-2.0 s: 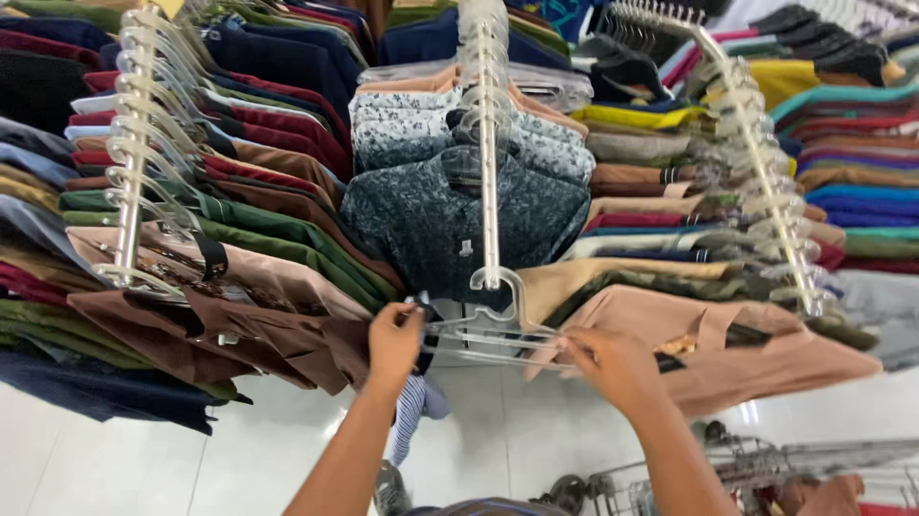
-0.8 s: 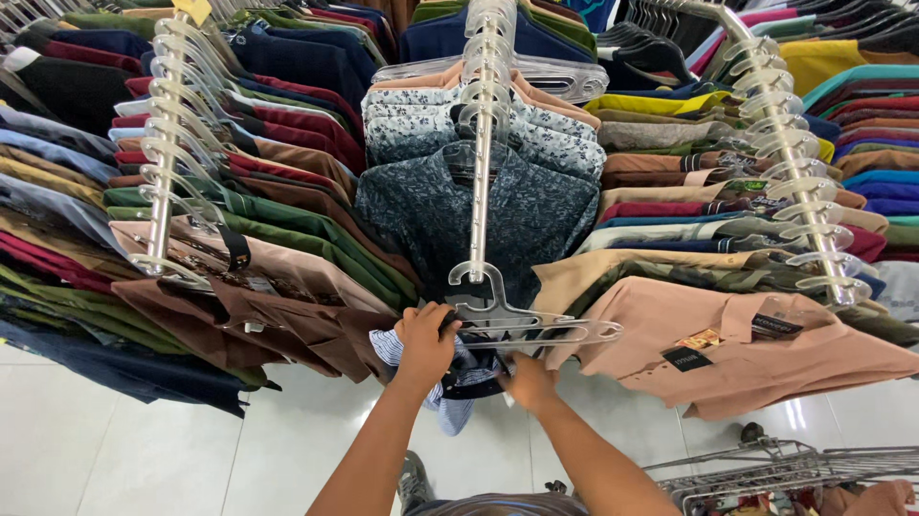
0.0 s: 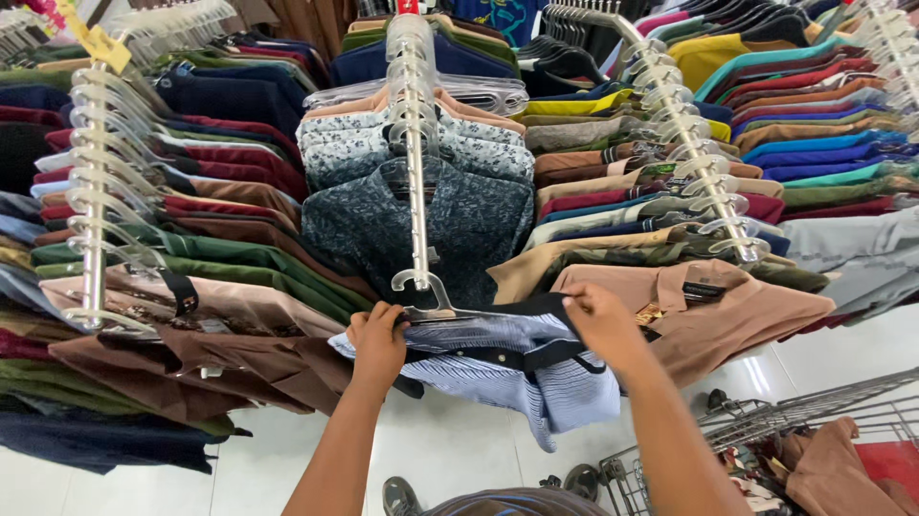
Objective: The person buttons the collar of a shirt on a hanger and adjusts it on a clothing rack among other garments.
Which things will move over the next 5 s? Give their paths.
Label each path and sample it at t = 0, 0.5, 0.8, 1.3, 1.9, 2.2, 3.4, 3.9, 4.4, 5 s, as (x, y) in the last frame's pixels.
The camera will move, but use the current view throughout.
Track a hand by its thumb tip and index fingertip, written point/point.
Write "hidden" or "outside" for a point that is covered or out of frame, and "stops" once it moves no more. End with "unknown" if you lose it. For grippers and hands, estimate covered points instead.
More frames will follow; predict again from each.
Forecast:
blue striped shirt with black collar: (495, 365) (464, 352) (445, 350) (436, 334) (458, 350) (452, 352) (449, 355) stops
clear plastic hanger: (442, 311) (431, 298) (430, 294) (426, 294) (426, 294) (426, 294) (425, 292) (427, 292) (425, 294) (419, 299)
left hand: (408, 323)/(403, 321) (393, 346)/(390, 309) (393, 363)/(391, 326) (407, 375)/(412, 367) (419, 395)/(425, 394) (443, 375)/(435, 381) (442, 408)/(440, 409) (451, 400)/(450, 394) (447, 413)/(440, 411) (454, 420)/(452, 416)
right hand: (564, 303)/(562, 294) (435, 397)/(431, 381) (475, 324)/(485, 278) (487, 342)/(505, 332) (432, 363)/(463, 361) (450, 386)/(468, 380) (478, 385)/(486, 385) (475, 397)/(482, 399) (477, 406)/(478, 399) (476, 417)/(481, 430)

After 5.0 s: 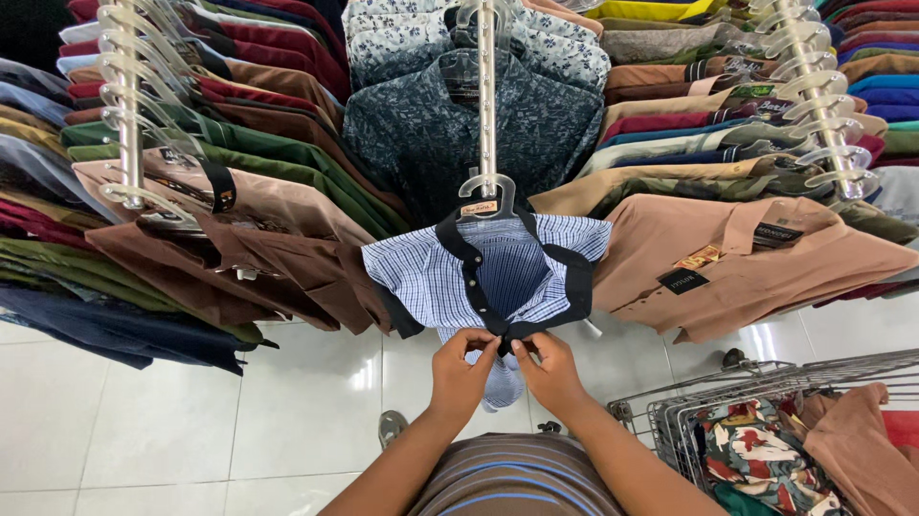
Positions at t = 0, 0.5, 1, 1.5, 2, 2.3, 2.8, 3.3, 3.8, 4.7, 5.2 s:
right hand: (515, 343)/(518, 356) (516, 345)/(516, 352) (517, 344)/(514, 348) (512, 346)/(509, 337) (511, 339)/(507, 327) (506, 335)/(506, 329) (504, 330)/(503, 332) (511, 320)/(510, 322) (502, 337)/(505, 326) stops

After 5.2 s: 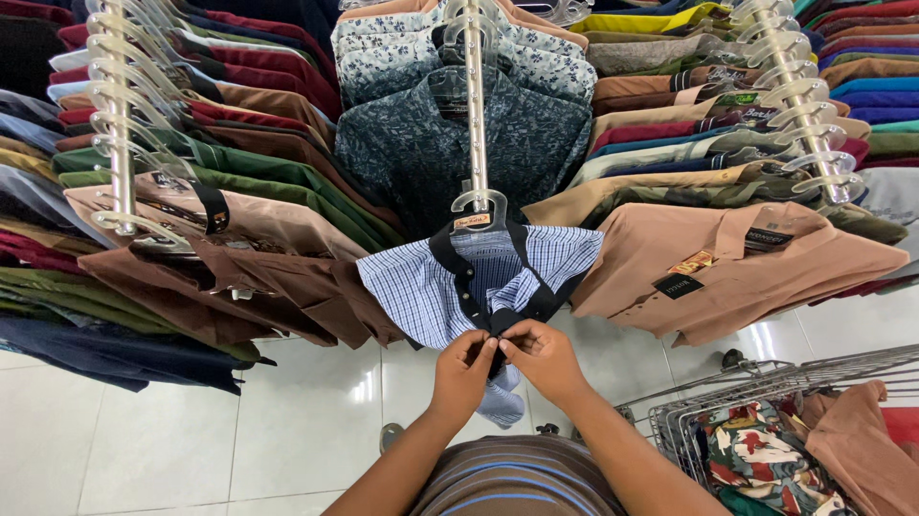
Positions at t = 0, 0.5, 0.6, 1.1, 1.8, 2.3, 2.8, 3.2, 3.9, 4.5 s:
left hand: (492, 341)/(495, 338) (485, 336)/(495, 338) (478, 340)/(491, 340) (491, 339)/(500, 345) (480, 364)/(480, 358) (482, 336)/(474, 330) (494, 345)/(485, 341) (494, 351)/(491, 351) (492, 353)/(489, 353) (502, 351)/(500, 351)
right hand: (501, 343)/(503, 340) (504, 342)/(503, 341) (501, 345)/(498, 343) (507, 346)/(506, 348) (524, 331)/(539, 354) (519, 343)/(518, 357) (512, 349)/(510, 363) (528, 338)/(519, 332) (512, 348)/(504, 344) (508, 358)/(507, 350)

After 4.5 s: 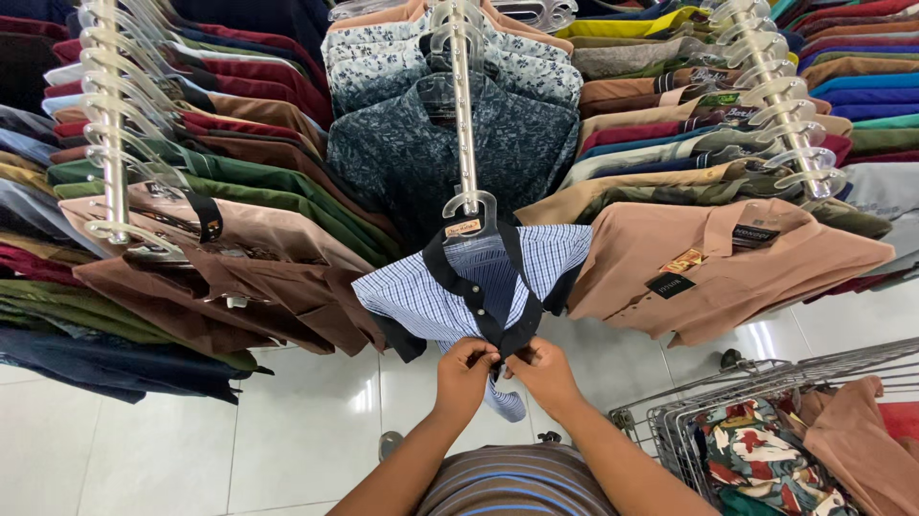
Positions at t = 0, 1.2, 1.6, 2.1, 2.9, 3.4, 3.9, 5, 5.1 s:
left hand: (496, 350)/(494, 350) (483, 334)/(485, 335) (477, 332)/(484, 330) (477, 331)/(489, 334) (490, 336)/(497, 338) (487, 333)/(496, 335) (483, 338)/(490, 339) (471, 339)/(467, 346) (464, 318)/(450, 327)
right hand: (503, 358)/(501, 349) (497, 336)/(497, 329) (483, 328)/(497, 343) (493, 338)/(494, 340) (502, 337)/(502, 353) (497, 332)/(500, 343) (492, 336)/(493, 343) (503, 331)/(503, 327) (503, 337)/(502, 331)

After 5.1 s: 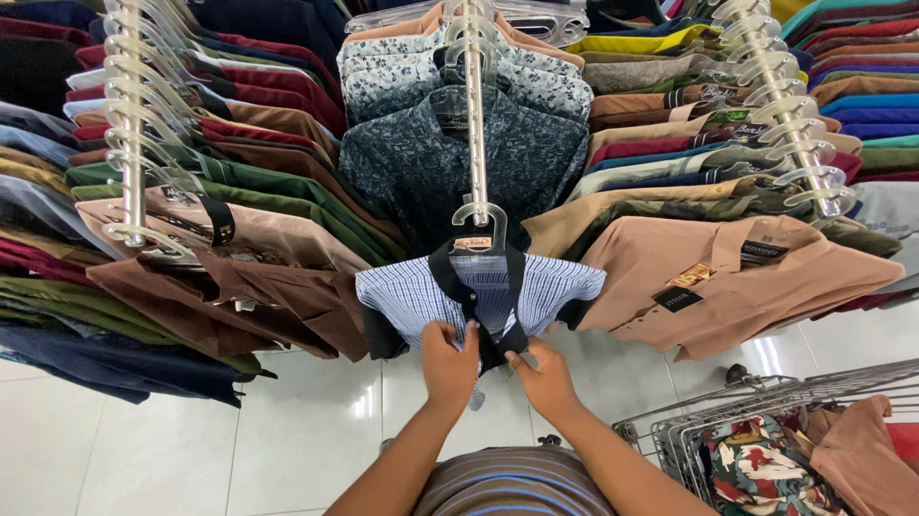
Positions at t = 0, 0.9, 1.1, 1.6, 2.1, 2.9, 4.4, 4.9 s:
left hand: (470, 328)/(455, 336) (495, 344)/(487, 340) (488, 336)/(491, 338) (496, 330)/(497, 335) (496, 329)/(500, 333) (491, 333)/(495, 334) (498, 335)/(506, 339) (484, 336)/(495, 347)

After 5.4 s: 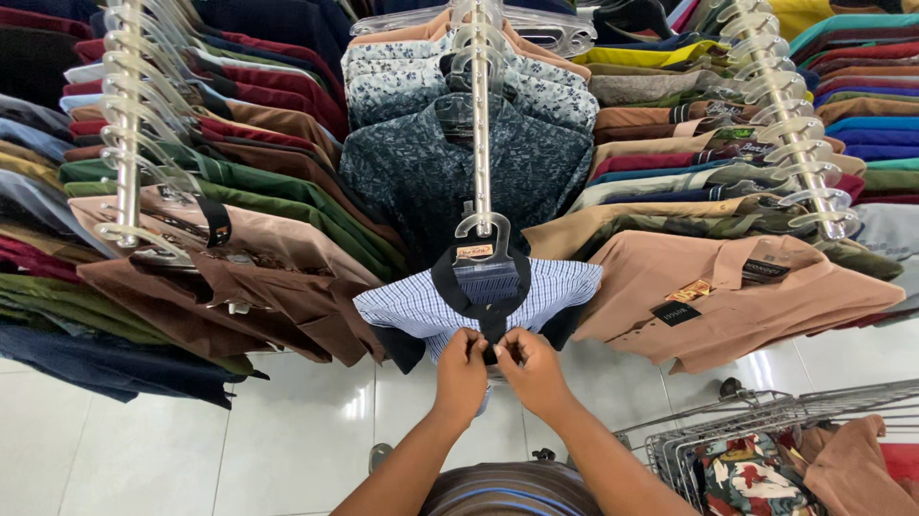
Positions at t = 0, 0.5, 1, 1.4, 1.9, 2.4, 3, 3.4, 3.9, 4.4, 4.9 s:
left hand: (476, 337)/(484, 348) (485, 339)/(488, 345) (500, 358)/(497, 358) (480, 345)/(479, 341) (483, 319)/(482, 319) (496, 331)/(501, 329) (514, 336)/(517, 334) stops
right hand: (501, 345)/(499, 352) (496, 340)/(503, 353) (527, 318)/(527, 287) (514, 340)/(511, 341) (515, 350)/(504, 344) (522, 330)/(510, 329) (529, 330)/(527, 334) (534, 338)/(531, 331) (531, 337)/(530, 336) (528, 335)/(525, 334) (517, 334)/(517, 333)

